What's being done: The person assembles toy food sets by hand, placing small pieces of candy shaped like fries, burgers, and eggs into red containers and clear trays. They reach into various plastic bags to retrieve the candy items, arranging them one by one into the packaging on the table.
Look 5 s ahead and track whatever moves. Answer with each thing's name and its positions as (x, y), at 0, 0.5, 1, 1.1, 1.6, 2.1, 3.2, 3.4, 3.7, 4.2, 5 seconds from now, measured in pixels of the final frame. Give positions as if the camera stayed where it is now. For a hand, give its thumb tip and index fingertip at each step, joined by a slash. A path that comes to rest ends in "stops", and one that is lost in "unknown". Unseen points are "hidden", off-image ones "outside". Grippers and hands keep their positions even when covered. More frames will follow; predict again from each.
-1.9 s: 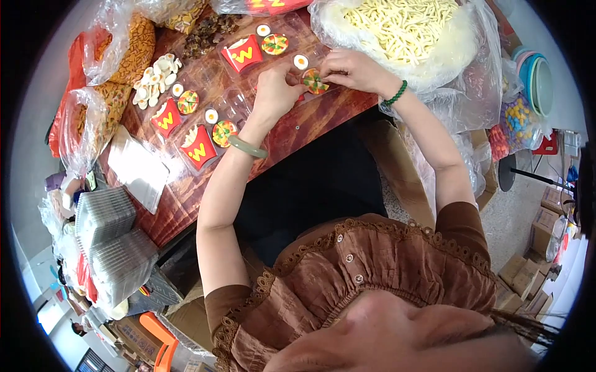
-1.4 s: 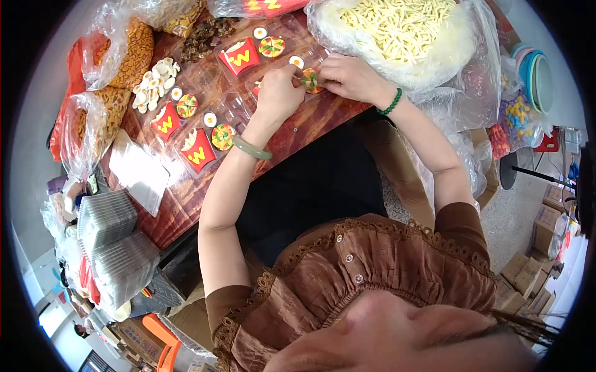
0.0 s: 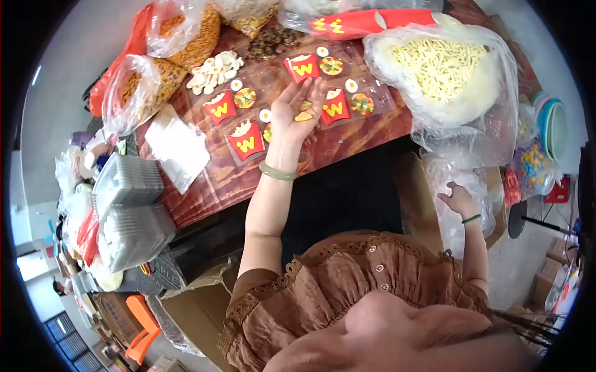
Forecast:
clear bag of orange burger candies: (184, 33) (184, 33) (190, 28) (191, 29) (186, 34) (189, 37) (197, 37) (194, 34) (186, 32) stops
handful of orange burger candies: hidden hidden hidden hidden hidden hidden hidden (168, 14) (182, 29) (200, 84) (235, 120)
left hand: (293, 85)/(310, 81) (101, 100)/(110, 88) (159, 21)/(159, 17) (158, 23)/(159, 19) (152, 34)/(147, 33) (151, 14)/(149, 12) (171, 14)/(170, 11) (156, 11)/(163, 8) (170, 20)/(174, 18) (200, 74)/(197, 70) (229, 112)/(238, 102)
right hand: (442, 195)/(449, 188) (364, 140)/(370, 146) (368, 103)/(369, 114) (339, 70)/(336, 71) (166, 31)/(162, 31) (173, 20)/(171, 19) (181, 12)/(180, 9) (172, 7)/(168, 6) (176, 20)/(174, 18) (212, 74)/(213, 71) (233, 97)/(230, 93)

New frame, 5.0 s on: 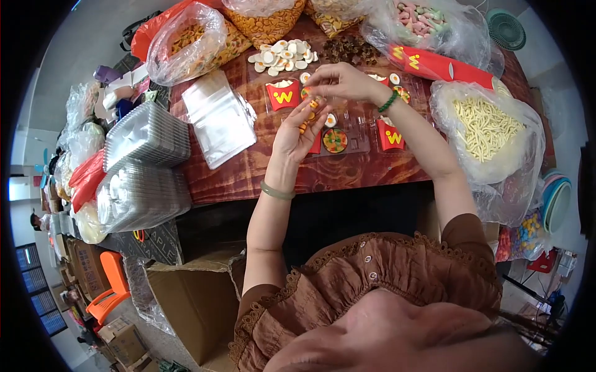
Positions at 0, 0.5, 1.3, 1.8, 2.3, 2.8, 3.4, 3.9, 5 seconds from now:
handful of orange burger candies: (308, 115) (327, 133) hidden hidden hidden hidden hidden hidden hidden
small burger candy: hidden hidden (345, 122) (378, 118) (409, 70) (406, 73) (403, 75) hidden (403, 76)
small burger candy: hidden hidden hidden hidden hidden hidden hidden outside (425, 120)
left hand: (307, 105)/(315, 98) (324, 115)/(335, 118) (333, 110)/(349, 103) (377, 104)/(393, 105) (343, 37)/(344, 36) outside outside outside (416, 158)/(423, 151)
right hand: (316, 92)/(311, 86) (343, 115)/(341, 111) (354, 131)/(349, 119) (387, 124)/(384, 110) (408, 75)/(412, 72) (409, 76)/(411, 77) (408, 75)/(411, 77) (419, 69)/(415, 60) (428, 121)/(430, 117)

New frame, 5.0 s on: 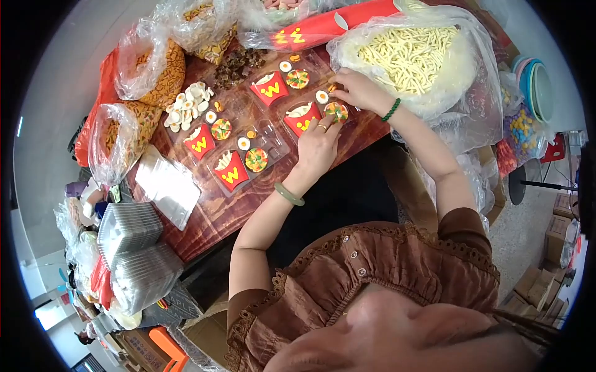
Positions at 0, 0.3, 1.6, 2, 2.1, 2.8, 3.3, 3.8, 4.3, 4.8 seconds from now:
handful of brown cola candies: hidden hidden (215, 65) (247, 101) (244, 140) (251, 191) (262, 189) (272, 191) (254, 188) (257, 188)
brown cola bottle candy: hidden hidden hidden hidden hidden hidden (253, 167) (256, 157) (268, 153) (266, 150)
left hand: (336, 134)/(340, 123) (318, 119)/(317, 109) (203, 59)/(209, 52) (232, 92)/(238, 83) (231, 129)/(234, 119) (232, 182)/(237, 174) (244, 178)/(252, 170) (255, 176)/(262, 171) (240, 176)/(244, 169) (241, 175)/(244, 169)
right hand: (335, 88)/(336, 82) (334, 85)/(334, 80) (342, 103)/(339, 97) (256, 88)/(248, 80) (256, 117)/(250, 112) (249, 172)/(248, 170) (257, 169)/(251, 166) (260, 160)/(258, 158) (268, 151)/(269, 145) (267, 151)/(267, 144)

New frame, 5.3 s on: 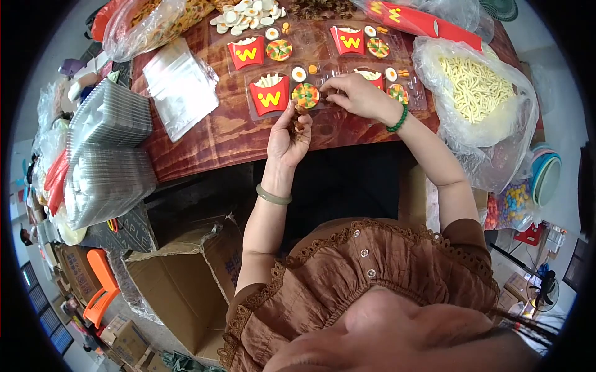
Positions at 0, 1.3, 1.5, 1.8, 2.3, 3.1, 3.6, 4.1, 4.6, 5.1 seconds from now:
handful of brown cola candies: (297, 124) (297, 125) (298, 125) (308, 123) (311, 121) (293, 116) (298, 113) (301, 110) (318, 111) (352, 121)
brown cola bottle candy: hidden hidden hidden hidden (313, 105) (297, 47) (298, 47) (298, 46) (300, 51) (300, 51)
left hand: (287, 103)/(295, 100) (287, 104)/(295, 99) (288, 103)/(296, 99) (297, 100)/(304, 97) (300, 100)/(303, 95) (285, 95)/(288, 90) (286, 95)/(294, 90) (285, 97)/(301, 87) (304, 96)/(320, 86) (344, 103)/(356, 96)
right hand: (329, 98)/(326, 92) (330, 100)/(330, 93) (328, 99)/(328, 92) (319, 107)/(314, 99) (326, 114)/(320, 104) (296, 46)/(299, 41) (300, 48)/(299, 44) (300, 46)/(301, 41) (335, 92)/(330, 86) (372, 113)/(367, 103)

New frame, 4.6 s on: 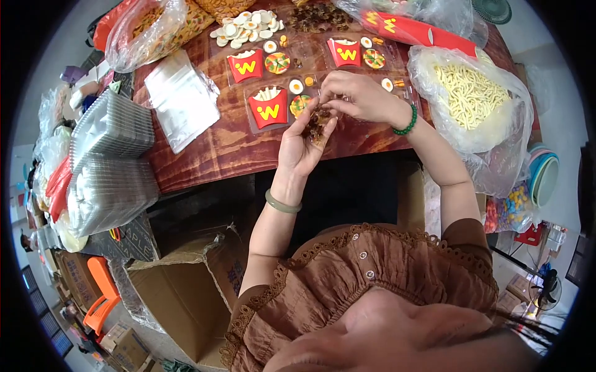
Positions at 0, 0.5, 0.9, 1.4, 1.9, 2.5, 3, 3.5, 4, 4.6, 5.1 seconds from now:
handful of brown cola candies: (316, 125) (349, 133) (368, 138) (383, 139) (381, 137) (381, 137) (376, 136) (378, 134) (378, 140) (381, 136) (371, 131)
brown cola bottle candy: hidden hidden hidden (409, 120) (413, 110) (412, 109) (414, 109) (410, 108) hidden hidden (411, 110)
brown cola bottle candy: hidden hidden hidden hidden hidden hidden hidden hidden hidden (398, 101) (389, 55)
left hand: (302, 110)/(317, 100) (341, 115)/(352, 108) (365, 118)/(376, 114) (384, 122)/(391, 117) (384, 120)/(390, 114) (383, 121)/(390, 114) (379, 119)/(386, 112) (380, 117)/(389, 111) (380, 117)/(391, 114) (383, 112)/(393, 107) (372, 105)/(380, 100)
right hand: (332, 106)/(328, 100) (368, 125)/(363, 116) (389, 131)/(387, 121) (413, 130)/(413, 122) (417, 113)/(420, 110) (416, 113)/(419, 109) (416, 114)/(417, 110) (413, 112)/(416, 110) (403, 123)/(404, 120) (403, 101)/(404, 99) (390, 57)/(393, 55)

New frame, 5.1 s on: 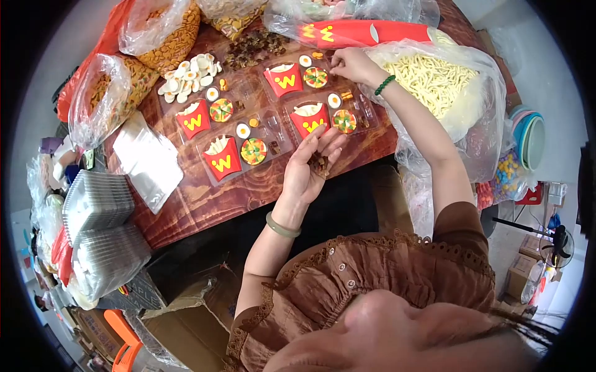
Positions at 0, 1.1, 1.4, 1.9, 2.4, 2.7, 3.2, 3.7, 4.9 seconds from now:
handful of brown cola candies: (319, 163) (313, 163) (312, 162) (307, 165) (286, 169) (289, 172) (221, 115) (227, 30) hidden
brown cola bottle candy: (332, 68) (332, 75) (327, 71) (326, 73) (336, 79) stops
left hand: (313, 137)/(324, 126) (307, 138)/(319, 127) (305, 136)/(318, 126) (300, 140)/(312, 128) (278, 147)/(291, 134) (281, 146)/(294, 134) (199, 99)/(220, 77) (217, 18)/(224, 15) outside
right hand: (333, 70)/(336, 67) (335, 75)/(335, 71) (328, 69)/(329, 66) (328, 68)/(331, 67) (415, 166)/(411, 167) (437, 199)/(444, 198) (387, 160)/(385, 156) (394, 140)/(390, 146) (384, 140)/(386, 142)

